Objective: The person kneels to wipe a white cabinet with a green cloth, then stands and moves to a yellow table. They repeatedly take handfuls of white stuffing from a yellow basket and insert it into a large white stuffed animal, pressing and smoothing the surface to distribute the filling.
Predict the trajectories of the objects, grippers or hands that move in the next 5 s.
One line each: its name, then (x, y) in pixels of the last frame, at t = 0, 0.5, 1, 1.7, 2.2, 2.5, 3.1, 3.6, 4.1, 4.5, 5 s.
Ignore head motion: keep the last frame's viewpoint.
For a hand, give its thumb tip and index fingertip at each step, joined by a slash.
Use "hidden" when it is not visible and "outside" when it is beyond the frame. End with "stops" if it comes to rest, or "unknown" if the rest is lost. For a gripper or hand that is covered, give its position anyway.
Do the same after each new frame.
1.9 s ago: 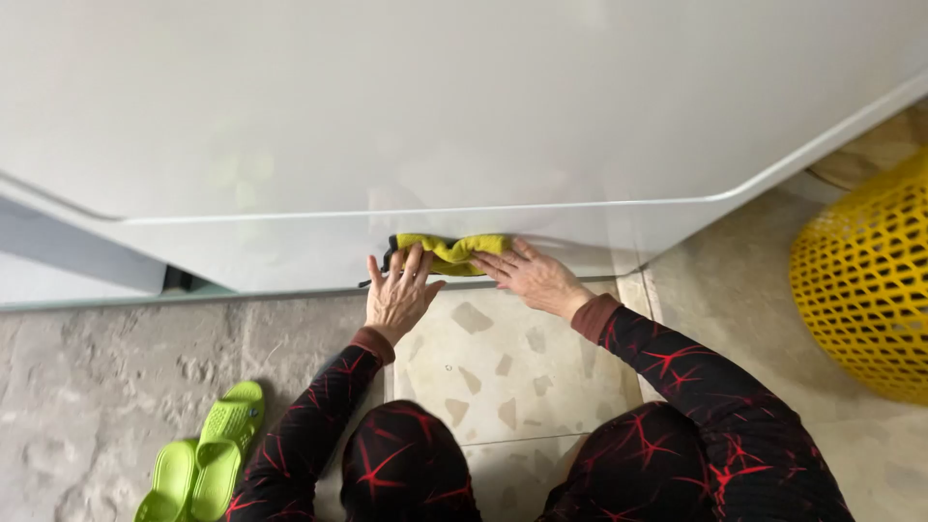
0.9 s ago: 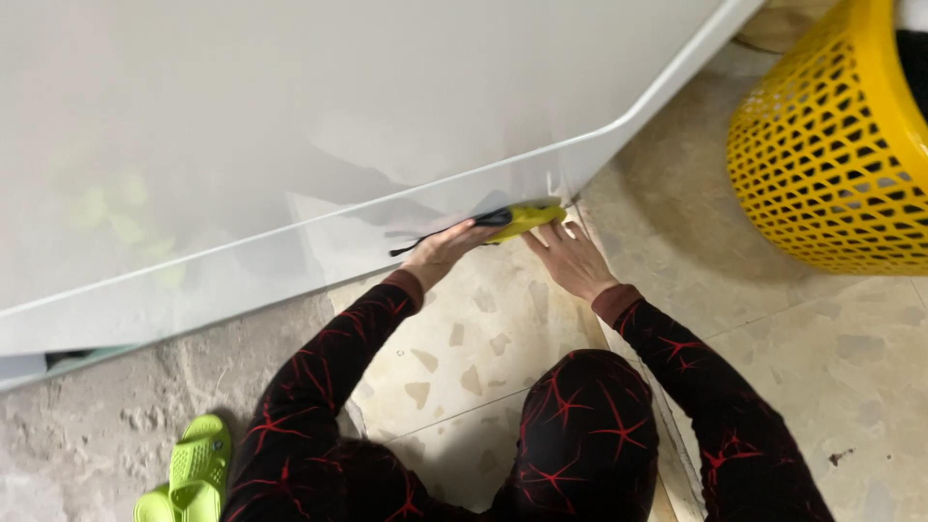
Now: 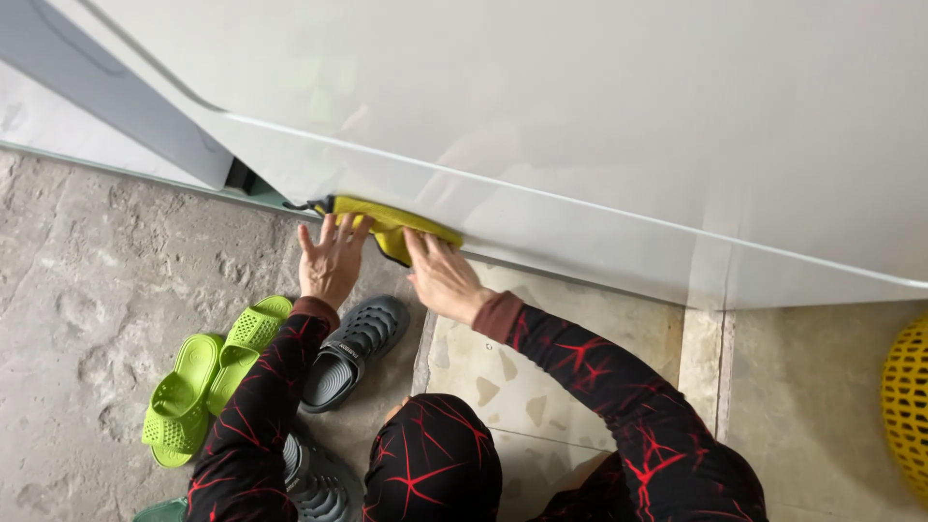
yellow-green cloth with dark trim: (392, 228) (491, 231) (687, 232) outside outside (903, 58) outside outside outside hidden hidden
left hand: (351, 244)/(365, 216) (454, 255)/(475, 222) (606, 249)/(659, 225) outside (909, 50)/outside (780, 104)/(853, 66) outside (916, 207)/(871, 222) outside unknown
right hand: (406, 273)/(411, 220) (511, 279)/(514, 233) (659, 267)/(720, 234) outside outside outside outside outside unknown

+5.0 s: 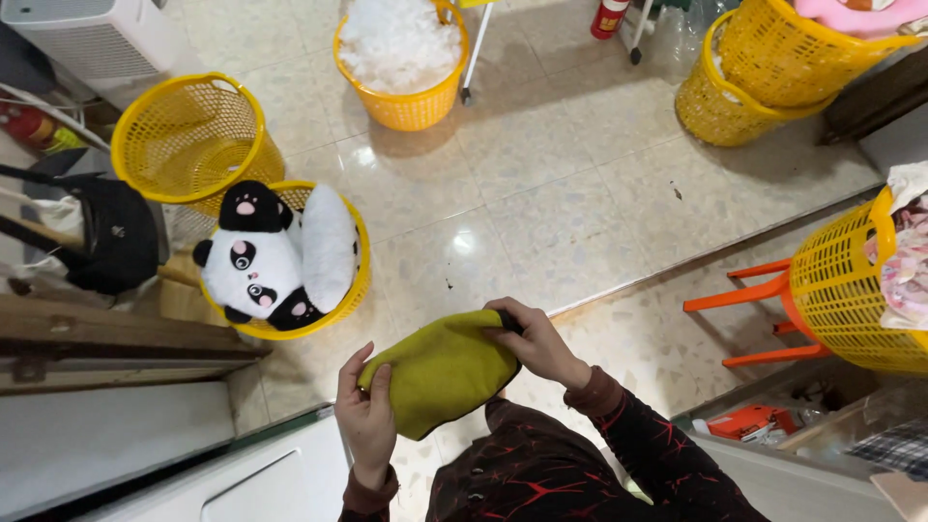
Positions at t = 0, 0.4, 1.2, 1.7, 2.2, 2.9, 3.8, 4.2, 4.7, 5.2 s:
yellow-green cloth with dark trim: (439, 370) (435, 212) (459, 43) outside outside outside outside outside outside outside
left hand: (385, 371)/(373, 348) (366, 208)/(410, 204) (423, 42)/(437, 55) outside outside outside outside outside outside outside
right hand: (492, 333)/(482, 315) (493, 175)/(486, 162) (506, 15)/(508, 6) outside outside outside outside outside outside outside

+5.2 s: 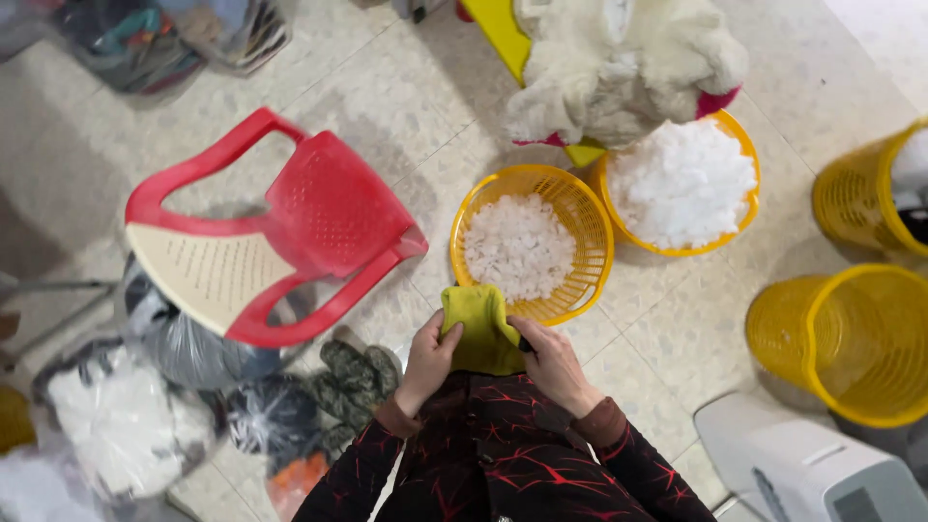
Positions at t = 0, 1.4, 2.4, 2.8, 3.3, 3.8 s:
yellow-green cloth with dark trim: (480, 329) (366, 220) (217, 125) (205, 118) (243, 107) (260, 116)
left hand: (461, 324)/(467, 307) (345, 215)/(360, 215) (173, 104)/(193, 96) (178, 107)/(203, 98) (213, 107)/(236, 103) (229, 121)/(251, 119)
right hand: (527, 344)/(510, 315) (392, 242)/(396, 212) (259, 175)/(275, 123) (250, 148)/(272, 102) (270, 136)/(298, 95) (270, 136)/(298, 108)

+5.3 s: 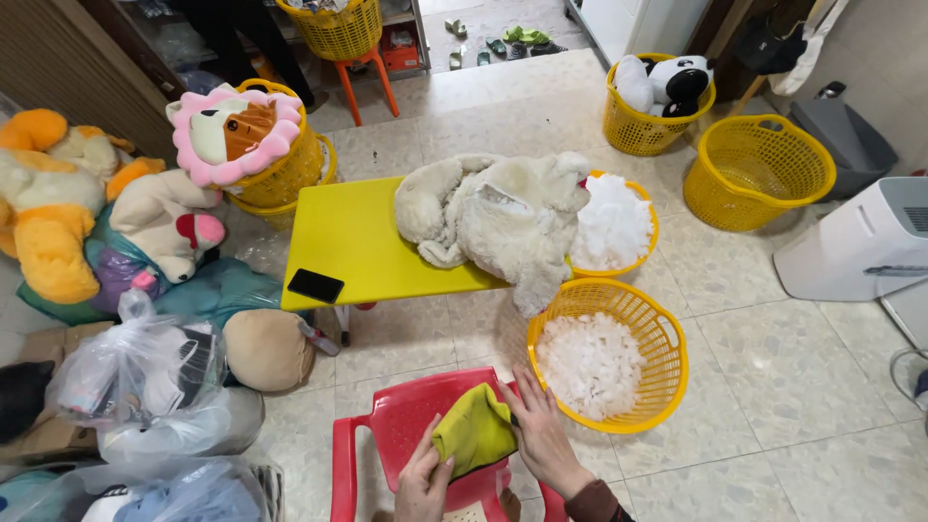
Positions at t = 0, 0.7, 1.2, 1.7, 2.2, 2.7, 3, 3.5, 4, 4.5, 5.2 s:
yellow-green cloth with dark trim: (474, 429) (468, 403) (518, 369) (619, 342) (615, 338) (606, 337) (607, 328) (537, 300) (393, 256) (379, 234) (367, 250)
left hand: (449, 459)/(453, 438) (435, 413)/(439, 395) (498, 377)/(504, 366) (616, 352)/(615, 353) (610, 351)/(608, 351) (600, 350)/(596, 348) (602, 341)/(601, 345) (509, 285)/(507, 278) (370, 238)/(365, 241) (363, 234)/(359, 234) (363, 257)/(358, 253)
right hand: (513, 424)/(502, 383) (507, 410)/(498, 363) (558, 370)/(542, 332) (666, 335)/(647, 298) (669, 323)/(647, 285) (663, 319)/(636, 285) (666, 320)/(638, 286) (584, 288)/(568, 267) (415, 239)/(410, 226) (395, 220)/(394, 195) (464, 222)/(458, 197)

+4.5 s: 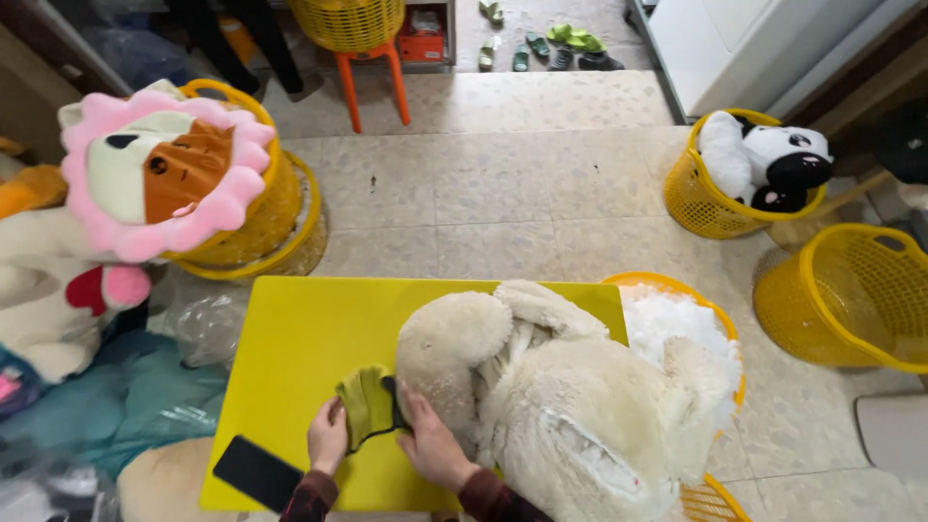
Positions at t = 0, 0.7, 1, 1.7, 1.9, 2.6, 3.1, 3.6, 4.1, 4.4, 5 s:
yellow-green cloth with dark trim: (370, 405) (359, 405) (340, 424) stops
large white stuffed animal: (566, 413) (566, 413) (566, 413) (566, 413) (566, 413) (542, 446) (524, 432) (497, 484) (492, 465) (490, 471) (491, 458)
left hand: (343, 402)/(337, 393) (340, 424)/(333, 411) (372, 488)/(365, 472) outside outside (545, 517)/(553, 497) outside outside (510, 506)/(524, 474) (517, 514)/(529, 478) (519, 518)/(521, 464)
right hand: (400, 440)/(403, 387) outside/(541, 504) outside/(636, 516) (650, 505)/(679, 488) outside (720, 494)/(718, 478) outside/(560, 491) outside outside/(537, 509) outside/(539, 502) (571, 503)/(567, 481)

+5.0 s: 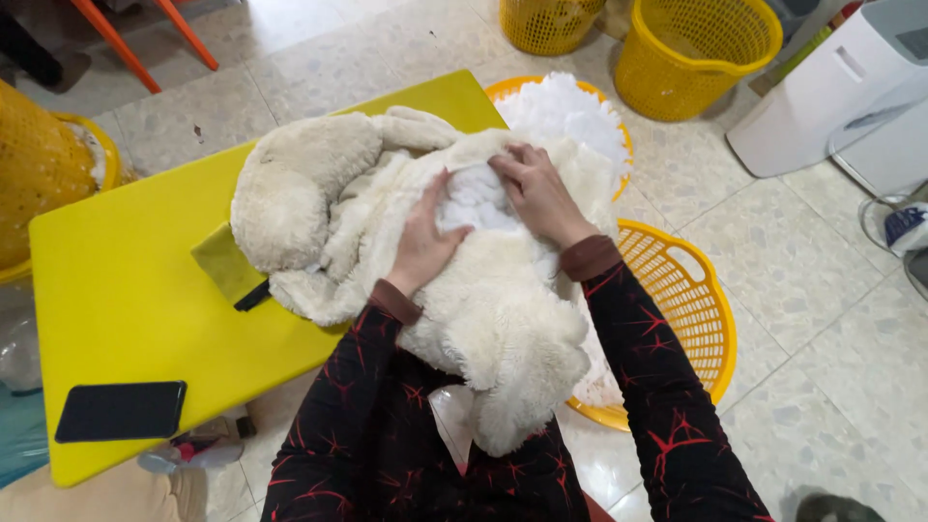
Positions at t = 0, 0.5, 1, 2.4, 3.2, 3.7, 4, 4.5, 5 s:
clump of white stuffing: hidden hidden hidden (450, 195) (719, 291) hidden hidden hidden hidden
left hand: (466, 232)/(441, 174) (452, 220)/(445, 155) (468, 226)/(446, 146) (461, 220)/(472, 210) (707, 294)/(735, 253) (496, 274)/(479, 174) (494, 283)/(474, 174) (499, 282)/(475, 166) (501, 284)/(476, 167)
right hand: (503, 182)/(490, 164) (484, 190)/(481, 180) (532, 184)/(522, 182) (477, 248)/(483, 183) (488, 253)/(498, 194) (489, 252)/(485, 216) (488, 236)/(486, 229) (701, 205)/(699, 201) (565, 273)/(555, 264)

